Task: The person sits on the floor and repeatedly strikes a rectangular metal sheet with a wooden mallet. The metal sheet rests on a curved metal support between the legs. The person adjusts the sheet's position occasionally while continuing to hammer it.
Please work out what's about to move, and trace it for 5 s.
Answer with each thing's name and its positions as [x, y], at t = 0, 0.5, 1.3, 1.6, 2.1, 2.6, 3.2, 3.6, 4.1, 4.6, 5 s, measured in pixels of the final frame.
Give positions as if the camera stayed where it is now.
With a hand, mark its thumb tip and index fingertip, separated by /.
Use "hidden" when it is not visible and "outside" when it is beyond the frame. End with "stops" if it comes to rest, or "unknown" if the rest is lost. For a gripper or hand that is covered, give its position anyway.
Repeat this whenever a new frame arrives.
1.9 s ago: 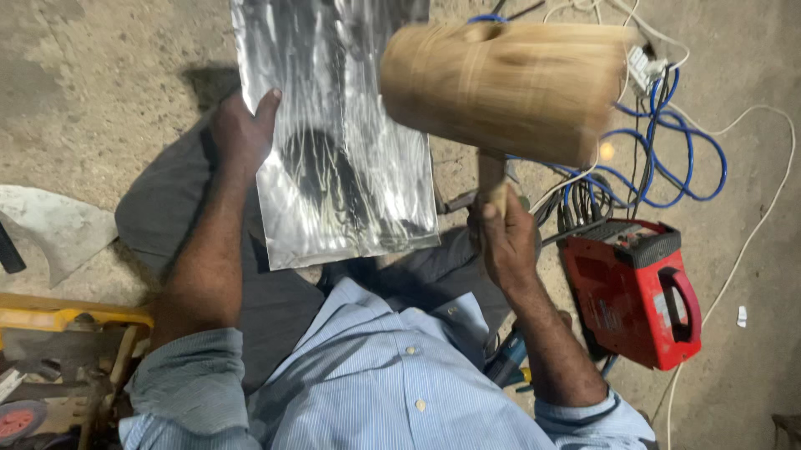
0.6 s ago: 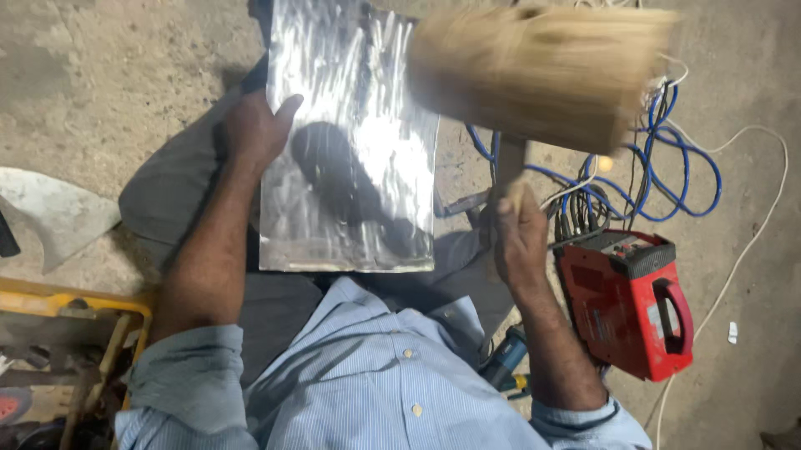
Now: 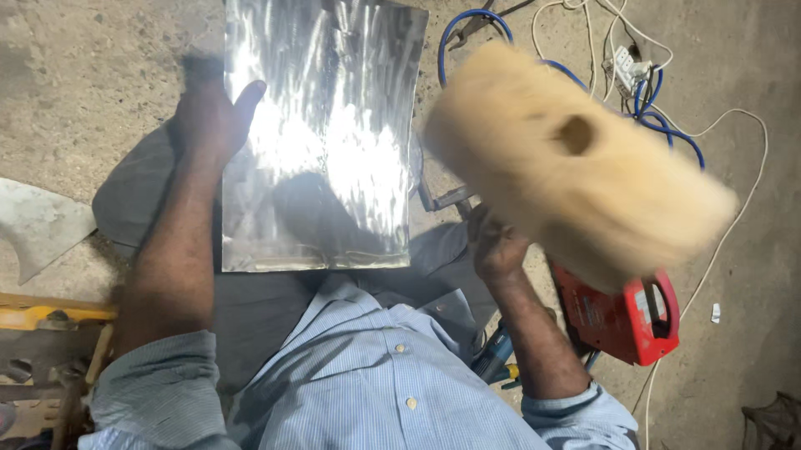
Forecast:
wooden mallet: [569, 169] [475, 163] [616, 200] [461, 109] [521, 97] [576, 126] [396, 132] [449, 134] [408, 146] [387, 139] [407, 140]
shiny rectangular metal sheet: [319, 132] [309, 134] [286, 139] [297, 139] [311, 131] [326, 149] [335, 158] [334, 158] [311, 154] stops
left hand: [264, 87]/[220, 73] [248, 91]/[204, 75] [229, 90]/[182, 86] [238, 98]/[193, 97] [254, 99]/[222, 121] [278, 106]/[244, 97] [289, 111]/[255, 117] [284, 113]/[247, 122] [260, 107]/[218, 126] [262, 108]/[227, 125] [264, 105]/[229, 116]
right hand: [499, 206]/[483, 212] [459, 214]/[468, 197] [510, 245]/[489, 240] [476, 215]/[473, 217] [487, 223]/[475, 217] [489, 216]/[480, 215] [426, 208]/[445, 203] [451, 207]/[464, 190] [442, 223]/[459, 218] [429, 220]/[446, 218] [441, 221]/[461, 221]

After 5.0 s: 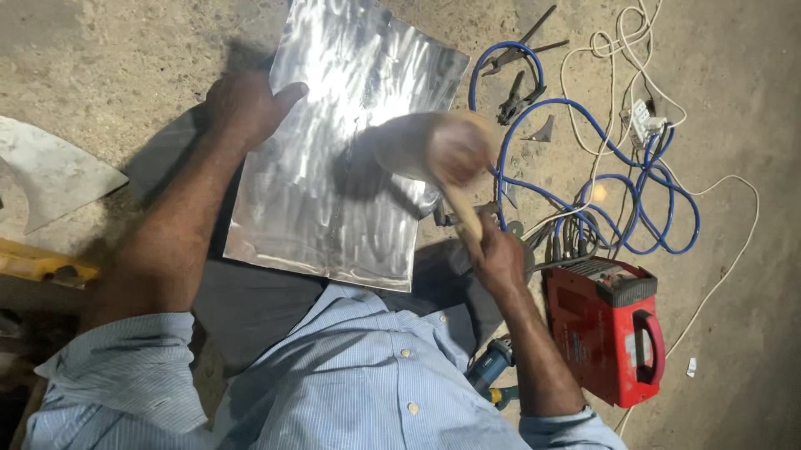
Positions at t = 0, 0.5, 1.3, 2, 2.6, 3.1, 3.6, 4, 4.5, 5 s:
wooden mallet: [436, 150] [448, 119] [505, 178] [595, 121] [502, 194] [476, 183] [449, 179] [501, 211] [454, 188] [429, 173]
shiny rectangular metal sheet: [344, 148] [319, 134] [300, 138] [319, 130] [324, 139] [316, 132] [317, 115] [322, 114] [322, 105] [308, 93]
left hand: [305, 95]/[267, 100] [270, 79]/[212, 46] [251, 80]/[207, 66] [263, 83]/[222, 81] [265, 92]/[228, 104] [255, 80]/[228, 87] [245, 69]/[225, 79] [258, 71]/[232, 96] [256, 61]/[237, 71] [237, 42]/[215, 66]
right hand: [457, 231]/[474, 234] [469, 215]/[485, 217] [485, 237]/[492, 223] [530, 234]/[514, 236] [474, 237]/[478, 240] [476, 244]/[483, 242] [467, 249]/[481, 242] [467, 248]/[471, 238] [469, 254]/[483, 236] [460, 262]/[474, 263]

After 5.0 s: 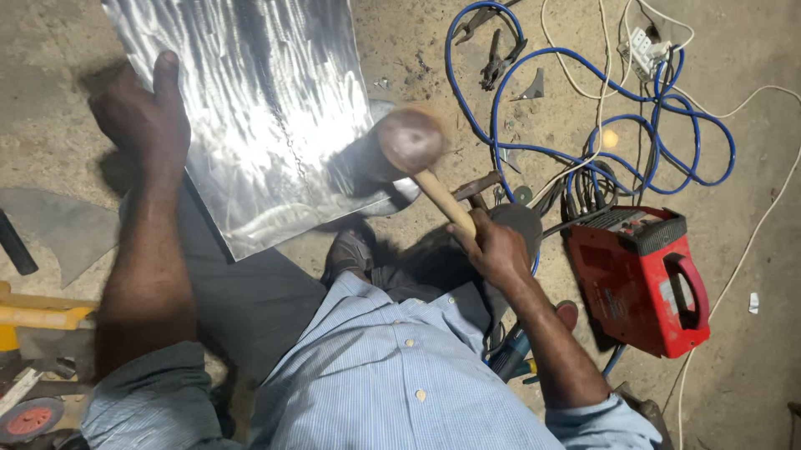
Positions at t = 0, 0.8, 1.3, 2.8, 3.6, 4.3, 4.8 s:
wooden mallet: [403, 148] [563, 189] [461, 195] [401, 115] [393, 123] [465, 59] [469, 114]
shiny rectangular metal sheet: [260, 95] [251, 85] [283, 70] [323, 98] [331, 119] [319, 143] [321, 148]
left hand: [170, 61]/[160, 92] [149, 55]/[130, 72] [195, 51]/[191, 76] [252, 73]/[232, 100] [256, 84]/[240, 101] [258, 92]/[236, 104] [267, 86]/[226, 94]
right hand: [453, 234]/[471, 231] [495, 240]/[493, 238] [460, 238]/[468, 230] [453, 214]/[466, 206] [440, 204]/[455, 189] [469, 191]/[477, 197] [474, 232]/[473, 223]

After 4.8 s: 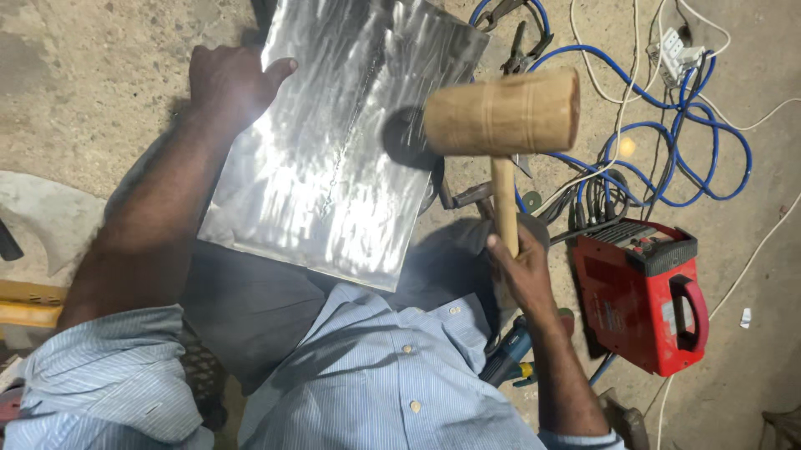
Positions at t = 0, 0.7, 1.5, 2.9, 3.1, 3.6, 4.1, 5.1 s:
wooden mallet: [502, 120] [522, 208] [527, 205] [517, 213] [455, 167] [478, 130] [563, 119] [696, 155]
shiny rectangular metal sheet: [344, 135] [341, 98] [348, 105] [375, 106] [388, 102] [388, 99] [394, 107] [376, 102]
left hand: [297, 66]/[254, 69] [412, 209]/[382, 143] [394, 214]/[353, 146] [259, 96]/[249, 92] [289, 96]/[277, 94] [300, 99]/[284, 110] [303, 100]/[282, 110] [283, 99]/[268, 116]
right hand: [491, 240]/[490, 231] [487, 289]/[488, 296] [496, 285]/[495, 290] [481, 288]/[483, 285] [467, 248]/[462, 256] [491, 227]/[472, 237] [524, 237]/[501, 235] [547, 242]/[519, 225]

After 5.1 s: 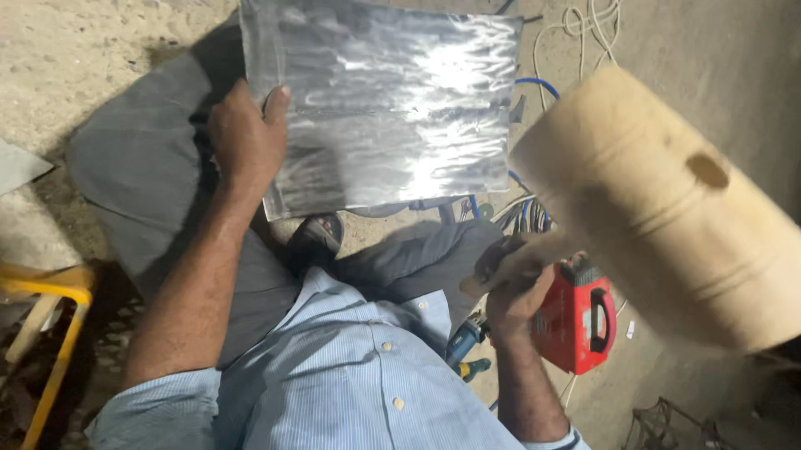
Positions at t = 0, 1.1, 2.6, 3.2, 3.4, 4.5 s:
wooden mallet: [657, 212] [462, 161] [575, 188] [424, 139] [535, 117] [492, 204]
shiny rectangular metal sheet: [382, 110] [384, 118] [371, 118] [363, 113] [356, 112] [349, 95]
left hand: [289, 87]/[266, 99] [298, 86]/[271, 90] [283, 81]/[252, 81] [268, 67]/[224, 50] [265, 67]/[221, 49] [245, 31]/[215, 22]
right hand: [534, 265]/[509, 246] [463, 241]/[454, 231] [511, 240]/[480, 254] [434, 224]/[447, 223] [491, 239]/[478, 223] [459, 256]/[471, 237]

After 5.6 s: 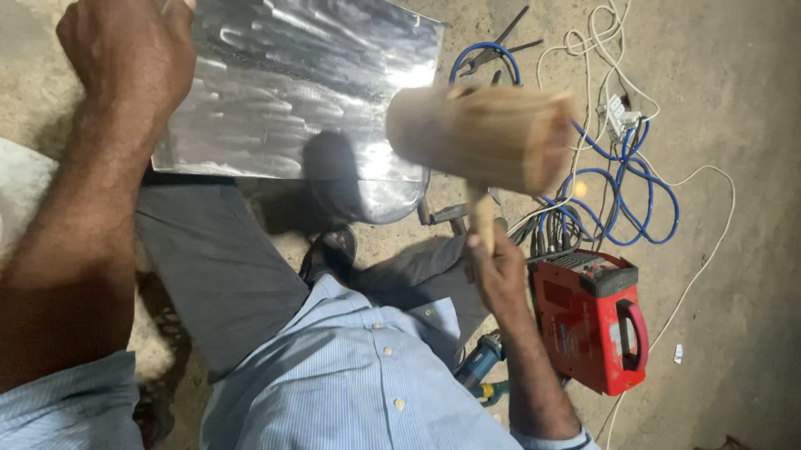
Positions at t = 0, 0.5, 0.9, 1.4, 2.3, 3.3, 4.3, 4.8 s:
wooden mallet: [481, 140] [478, 107] [472, 121] [498, 67] [433, 75] [536, 60] [560, 75] [437, 113]
shiny rectangular metal sheet: [300, 85] [304, 111] [298, 109] [296, 94] [274, 109] [262, 84] [234, 71] [235, 95]
left hand: outside [206, 31]/[165, 12] [198, 32]/[148, 12] [187, 29]/[136, 5] [173, 32]/[132, 8] outside outside [77, 33]/[74, 45]
right hand: [472, 234]/[468, 245] [477, 220]/[458, 221] [478, 222]/[463, 231] [492, 195]/[474, 208] [449, 190]/[447, 197] [509, 206]/[486, 202] [509, 212]/[505, 210] [447, 225]/[461, 217]

